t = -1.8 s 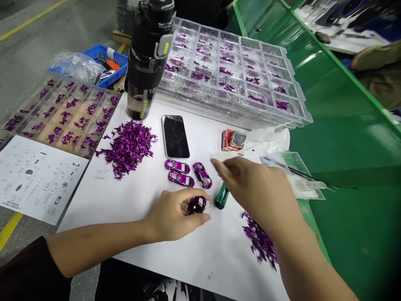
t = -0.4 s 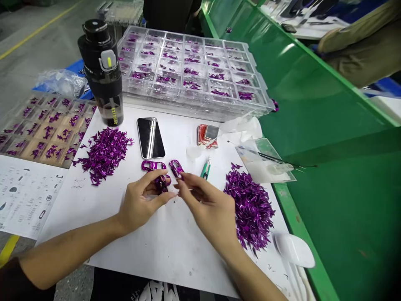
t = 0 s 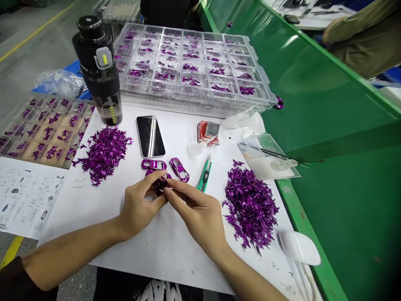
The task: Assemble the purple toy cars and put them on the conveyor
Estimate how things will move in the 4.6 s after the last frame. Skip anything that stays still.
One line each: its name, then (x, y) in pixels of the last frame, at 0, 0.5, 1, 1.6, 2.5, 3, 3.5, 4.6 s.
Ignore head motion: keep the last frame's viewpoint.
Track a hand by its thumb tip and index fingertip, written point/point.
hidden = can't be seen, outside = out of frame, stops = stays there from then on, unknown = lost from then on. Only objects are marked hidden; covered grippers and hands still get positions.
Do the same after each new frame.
purple toy car shell: (160, 184) (162, 186) (159, 185) (160, 193) (167, 195) (169, 194) (170, 196) (140, 192)
thin needle applicator: (273, 154) (273, 154) (273, 154) (240, 166) (188, 184) (191, 185) (186, 186) outside
left hand: (168, 191)/(166, 173) (168, 192)/(169, 173) (170, 195)/(162, 162) (166, 199)/(175, 188) (164, 196)/(172, 184) (165, 196)/(171, 183) (170, 198)/(171, 190) (179, 203)/(171, 189)
right hand: (166, 190)/(163, 179) (167, 191)/(163, 186) (167, 190)/(160, 175) (377, 156)/(396, 139) (197, 181)/(200, 170) (200, 182)/(207, 170) (192, 187)/(197, 175) outside

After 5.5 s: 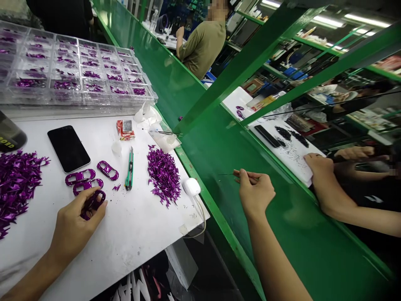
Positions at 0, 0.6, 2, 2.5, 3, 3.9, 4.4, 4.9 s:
purple toy car shell: (93, 203) (107, 197) (323, 208) (323, 208) hidden hidden hidden hidden
purple toy car shell: (180, 119) (180, 119) (180, 119) (180, 119) (212, 135) (90, 213) (85, 211) (90, 202)
small white glue bottle: (117, 148) (117, 148) (117, 148) (117, 148) (117, 148) (128, 146) (132, 165) (148, 180)
thin needle applicator: (233, 174) (180, 125) hidden hidden hidden hidden hidden (159, 132)
right hand: (246, 167)/(250, 175) (183, 115)/(186, 119) (251, 159)/(241, 169) unknown

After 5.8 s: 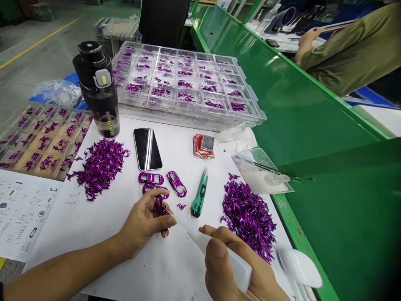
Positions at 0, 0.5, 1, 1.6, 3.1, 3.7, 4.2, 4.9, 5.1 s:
purple toy car shell: (160, 207) (160, 206) (159, 210) (163, 208) (163, 205) (177, 220) (160, 268) hidden hidden
small white glue bottle: (224, 258) (245, 250) (190, 162) stops
left hand: (179, 219)/(168, 192) (178, 218)/(167, 192) (174, 220)/(167, 197) (177, 220)/(162, 188) (167, 203)/(170, 199) (187, 261)/(205, 231) outside/(165, 245) outside outside
right hand: (205, 236)/(209, 260) (236, 221)/(234, 240) (198, 174)/(197, 166) (228, 217)/(222, 213) (158, 211)/(160, 200) (184, 262)/(185, 220) outside/(173, 283) (140, 241)/(145, 260) (137, 239)/(143, 257)

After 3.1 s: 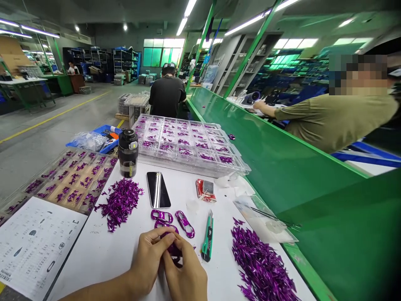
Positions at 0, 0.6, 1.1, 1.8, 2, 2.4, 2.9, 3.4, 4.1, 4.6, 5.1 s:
purple toy car shell: (174, 249) (191, 268) outside hidden hidden hidden outside (175, 264) (166, 242) stops
small white glue bottle: (192, 206) (192, 206) (192, 206) (192, 206) (192, 206) (192, 206) (192, 206) (206, 212) outside (227, 299) (243, 278)
left hand: (176, 233)/(179, 233) (194, 283)/(200, 246) outside/(177, 276) outside outside outside outside (187, 281)/(185, 259) (182, 254)/(174, 231) (180, 252)/(174, 230) (179, 250)/(174, 230)
right hand: (169, 244)/(170, 235) (193, 287)/(191, 252) outside/(184, 299) (154, 279)/outside (151, 278)/outside (150, 275)/(155, 300) (195, 237)/(205, 244) (203, 205)/(199, 209) (201, 274)/outside (201, 267)/(216, 299) (233, 239)/(235, 258)

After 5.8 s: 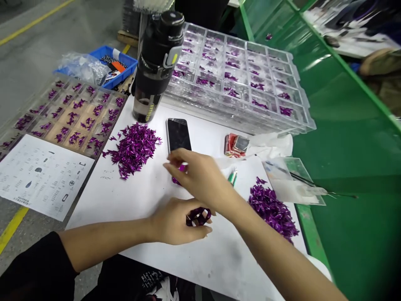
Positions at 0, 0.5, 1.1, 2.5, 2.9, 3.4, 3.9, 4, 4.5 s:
purple toy car shell: (198, 217) (198, 213) (190, 191) (200, 203) (192, 210) (192, 206) (191, 204) (192, 204) (192, 207)
thin needle applicator: (305, 181) (305, 181) (305, 181) (305, 181) (341, 195) (223, 202) (210, 200) (219, 201) (215, 202)
left hand: (214, 233)/(215, 220) (219, 233)/(214, 210) (208, 196)/(195, 178) (211, 217)/(201, 179) (200, 214)/(205, 204) (188, 206)/(201, 198) (189, 205)/(200, 197) (192, 206)/(200, 198) (197, 212)/(197, 203)
right hand: (170, 163)/(171, 163) (168, 159)/(167, 160) (204, 194)/(198, 187) (207, 211)/(202, 192) (363, 195)/(366, 187) (250, 198)/(267, 192) (231, 197)/(243, 190) (241, 200)/(258, 193) (232, 203)/(256, 199)

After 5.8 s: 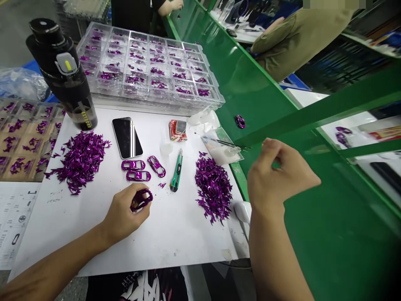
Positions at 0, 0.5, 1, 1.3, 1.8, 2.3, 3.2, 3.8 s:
purple toy car shell: (142, 200) (140, 190) (145, 193) (144, 193) (147, 197) (145, 197) outside hidden
purple toy car shell: (240, 122) (240, 122) (240, 122) (240, 122) (240, 122) (240, 122) (268, 145) (150, 206)
left hand: (148, 201)/(150, 194) (146, 198)/(146, 179) (149, 196)/(147, 175) (148, 197)/(142, 166) (143, 200)/(144, 166) (147, 200)/(143, 164) (164, 207)/(164, 204) (150, 189)/(150, 176)
right hand: (269, 146)/(259, 141) (145, 202)/(149, 181) (148, 198)/(156, 190) (148, 201)/(157, 193) (149, 204)/(159, 197) (152, 211)/(163, 198) (264, 140)/(265, 144) (156, 207)/(154, 197)

